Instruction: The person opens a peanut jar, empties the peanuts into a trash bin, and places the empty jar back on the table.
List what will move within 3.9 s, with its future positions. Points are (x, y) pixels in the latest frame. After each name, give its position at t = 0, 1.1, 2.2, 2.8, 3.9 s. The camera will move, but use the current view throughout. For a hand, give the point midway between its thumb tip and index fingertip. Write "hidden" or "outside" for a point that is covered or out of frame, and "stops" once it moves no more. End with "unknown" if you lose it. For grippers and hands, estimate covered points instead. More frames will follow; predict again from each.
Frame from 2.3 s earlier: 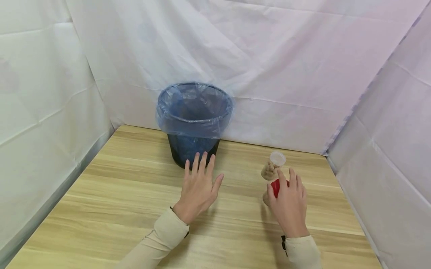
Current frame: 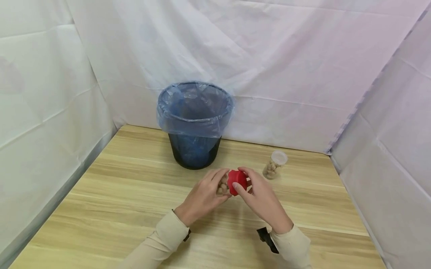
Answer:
wide clear plastic peanut jar: (224, 185) (223, 186) (223, 183) (221, 181) (212, 173)
red jar lid: (237, 182) (236, 182) (236, 181) (234, 180) (256, 180)
left hand: (229, 184) (230, 184) (227, 182) (225, 181) (213, 173)
right hand: (235, 178) (235, 179) (234, 180) (234, 175) (255, 180)

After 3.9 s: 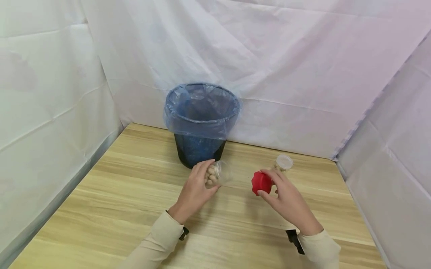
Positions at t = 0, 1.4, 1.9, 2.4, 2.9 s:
wide clear plastic peanut jar: (217, 174) (176, 158) (163, 143) (163, 107) (182, 86)
red jar lid: (261, 183) (269, 204) stops
left hand: (218, 174) (175, 158) (161, 143) (161, 106) (181, 84)
right hand: (260, 183) (272, 196) (272, 170) (255, 129) (243, 90)

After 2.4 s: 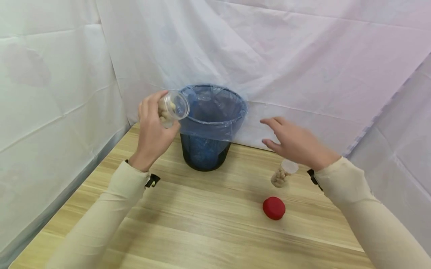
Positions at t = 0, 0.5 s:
wide clear plastic peanut jar: (172, 108) (191, 88)
left hand: (170, 106) (190, 85)
right hand: (262, 132) (250, 93)

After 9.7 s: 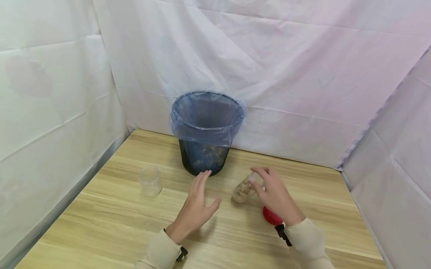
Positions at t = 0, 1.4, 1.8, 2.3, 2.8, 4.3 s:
narrow clear plastic peanut jar: (245, 189) (220, 190) stops
translucent white jar lid: (256, 180) (233, 185) stops
right hand: (251, 176) (229, 185) (226, 190) (228, 185) (227, 189) (225, 190)

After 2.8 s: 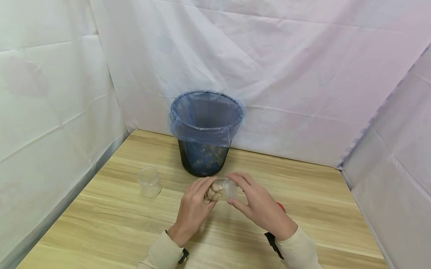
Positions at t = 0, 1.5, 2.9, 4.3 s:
narrow clear plastic peanut jar: (217, 191) (217, 192) (217, 190) (191, 176)
translucent white jar lid: (230, 189) (230, 189) (232, 188) (278, 190)
left hand: (217, 192) (217, 192) (218, 191) (191, 177)
right hand: (227, 189) (225, 191) (228, 186) (275, 189)

